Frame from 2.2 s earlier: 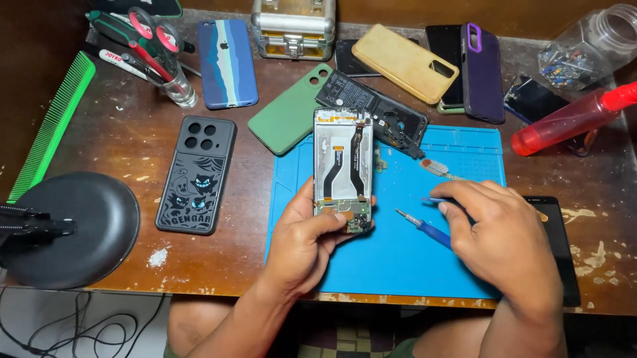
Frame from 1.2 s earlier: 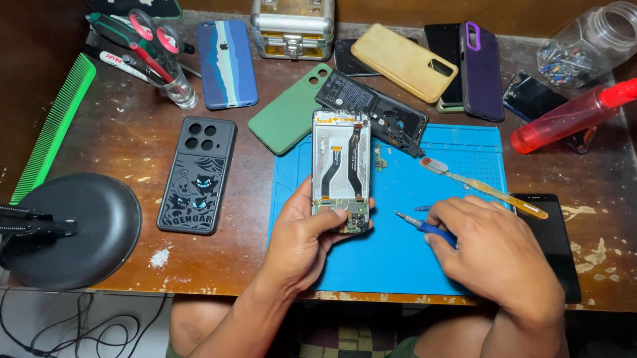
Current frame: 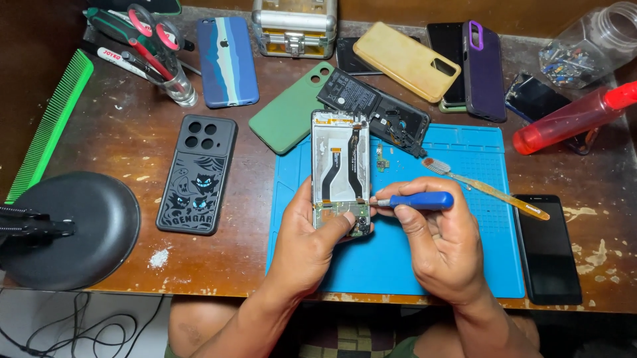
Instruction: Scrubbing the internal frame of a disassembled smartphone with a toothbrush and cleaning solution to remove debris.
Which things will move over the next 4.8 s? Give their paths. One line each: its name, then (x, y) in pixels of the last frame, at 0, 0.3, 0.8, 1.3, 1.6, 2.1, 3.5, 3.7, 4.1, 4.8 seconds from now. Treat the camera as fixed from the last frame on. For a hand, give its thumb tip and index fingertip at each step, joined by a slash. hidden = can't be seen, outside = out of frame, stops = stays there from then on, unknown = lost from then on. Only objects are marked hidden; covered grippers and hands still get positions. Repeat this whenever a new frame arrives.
blue-handled screwdriver: (410, 201) (407, 202) (404, 203) (402, 214) (398, 213) (383, 216) (395, 212) stops
left hand: (354, 213)/(348, 175) (356, 213)/(353, 178) (355, 214)/(351, 179) (352, 214)/(343, 184) (346, 210)/(340, 187) (346, 215)/(336, 204) (344, 215)/(339, 192) stops
right hand: (401, 207)/(405, 191) (399, 208)/(404, 192) (395, 209)/(397, 194) (387, 219)/(391, 205) (385, 217)/(389, 208) (387, 221)/(387, 229) (401, 209)/(396, 203) (385, 222)/(396, 204) (397, 217)/(393, 199) (377, 232)/(397, 202)

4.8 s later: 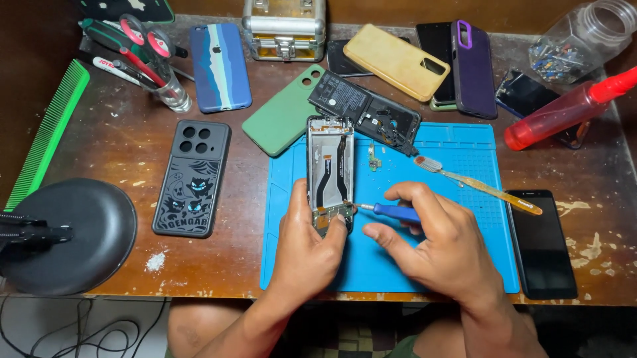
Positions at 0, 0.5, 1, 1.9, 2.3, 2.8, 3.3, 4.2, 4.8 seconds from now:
blue-handled screwdriver: (389, 211) (391, 212) (389, 211) (399, 210) (395, 208) (429, 204) (427, 207) (435, 213) (380, 235)
right hand: (368, 231)/(388, 200) (385, 220)/(385, 201) (388, 212)/(391, 200) (394, 213)/(395, 206) (392, 212)/(391, 203) (422, 205)/(433, 202) (427, 217)/(406, 182) (437, 222)/(417, 170) (367, 234)/(357, 218)

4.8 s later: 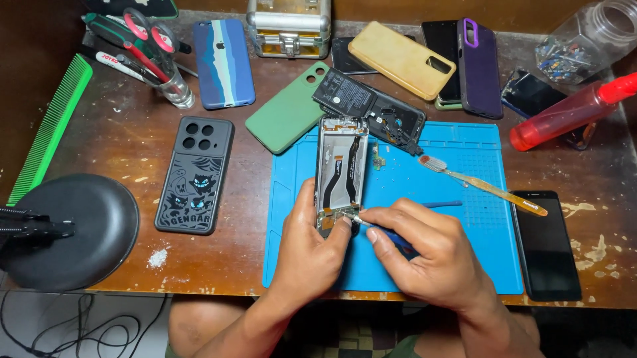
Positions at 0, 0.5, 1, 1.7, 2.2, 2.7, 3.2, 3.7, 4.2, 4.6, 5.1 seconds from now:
disassembled phone frame with flex cables: (340, 177) (346, 179) (348, 180) (353, 181) (356, 183) (357, 183) (351, 181) stops
blue-handled screwdriver: (385, 234) (386, 236) (387, 235) (389, 238) (394, 243) (387, 235) (376, 232) (384, 235) (383, 233) stops
left hand: (344, 213)/(342, 190) (345, 218)/(348, 189) (347, 219)/(351, 193) (347, 225)/(353, 195) (351, 228)/(354, 196) (350, 230)/(355, 190) (348, 222)/(353, 192) (347, 220)/(354, 204) (347, 220)/(354, 197) stops
right hand: (371, 232)/(362, 216) (370, 235)/(358, 220) (373, 234)/(363, 218) (372, 236)/(361, 227) (381, 232)/(379, 242) (368, 234)/(373, 217) (386, 227)/(383, 212) (369, 241)/(384, 225) (376, 240)/(387, 224) (375, 251)/(384, 216) (363, 256)/(385, 215)

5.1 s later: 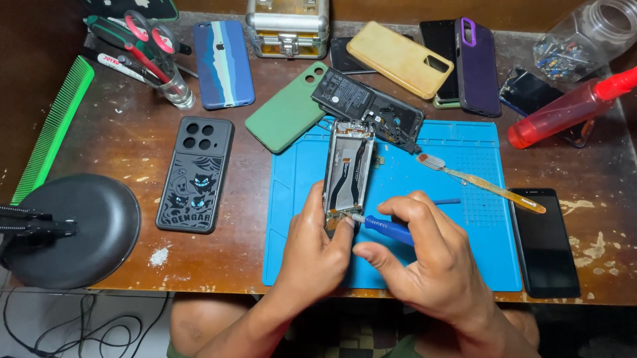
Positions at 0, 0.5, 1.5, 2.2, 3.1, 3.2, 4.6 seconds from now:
left hand: (345, 218)/(351, 195) (346, 217)/(350, 195) (347, 218)/(350, 197) (347, 220)/(349, 195) (346, 216)/(349, 195) (346, 217)/(349, 195) (344, 211)/(341, 181)
right hand: (360, 253)/(383, 212) (370, 239)/(377, 218) (378, 233)/(381, 210) (367, 240)/(379, 212) (376, 228)/(377, 216) (375, 231)/(376, 219) (426, 220)/(402, 184)

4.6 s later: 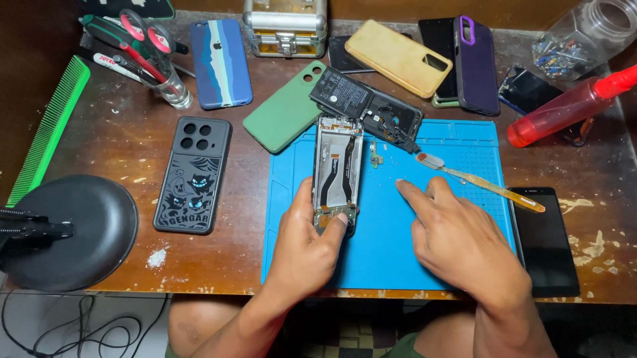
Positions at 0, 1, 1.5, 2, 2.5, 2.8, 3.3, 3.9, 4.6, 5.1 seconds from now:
disassembled phone frame with flex cables: (337, 176) (346, 176) (351, 177) (356, 182) (358, 180) (356, 179) (348, 177) stops
blue-handled screwdriver: hidden (375, 241) (372, 238) (347, 232) (373, 246) (377, 248) (366, 236) (368, 247) (365, 235) (370, 236)
left hand: (343, 210)/(340, 180) (343, 215)/(349, 182) (342, 215)/(354, 187) (340, 230)/(349, 183) (342, 231)/(349, 179) (342, 228)/(348, 174) (342, 219)/(345, 174) (341, 220)/(346, 187) stops
right hand: (425, 219)/(401, 183) (365, 243)/(359, 226) (362, 238)/(356, 222) (363, 254)/(346, 232) (362, 256)/(361, 242) (366, 248)/(369, 239) (378, 253)/(370, 230) (367, 286)/(364, 236) (376, 254)/(370, 232) (374, 243)/(375, 230)

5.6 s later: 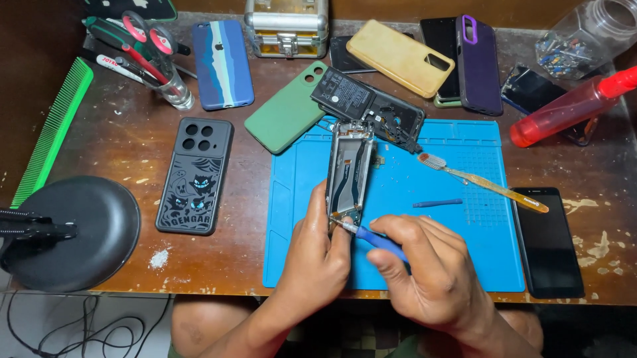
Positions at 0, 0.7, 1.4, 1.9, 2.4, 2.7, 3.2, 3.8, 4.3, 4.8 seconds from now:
disassembled phone frame with flex cables: (349, 177) (351, 177) (351, 177) (351, 177) (287, 155) (271, 159) (294, 163) (299, 162) (305, 164) (305, 161)
blue-handled screwdriver: (372, 239) (371, 233) (371, 234) (373, 231) (441, 209) (412, 194) (420, 197) (400, 193) (418, 190) (420, 202)
left hand: (345, 218)/(350, 185) (344, 219)/(351, 188) (345, 219)/(351, 186) (344, 218)/(352, 187) (308, 193)/(292, 154) (291, 193)/(270, 146) (311, 197)/(298, 153) (315, 197)/(301, 154) (321, 199)/(306, 157) (325, 198)/(309, 158)
right hand: (374, 259)/(375, 228) (379, 248)/(376, 230) (377, 246)/(376, 231) (376, 241)/(379, 226) (433, 205)/(449, 217) (425, 212)/(402, 177) (418, 217)/(393, 184) (422, 219)/(397, 177) (427, 207)/(411, 174) (420, 211)/(417, 200)

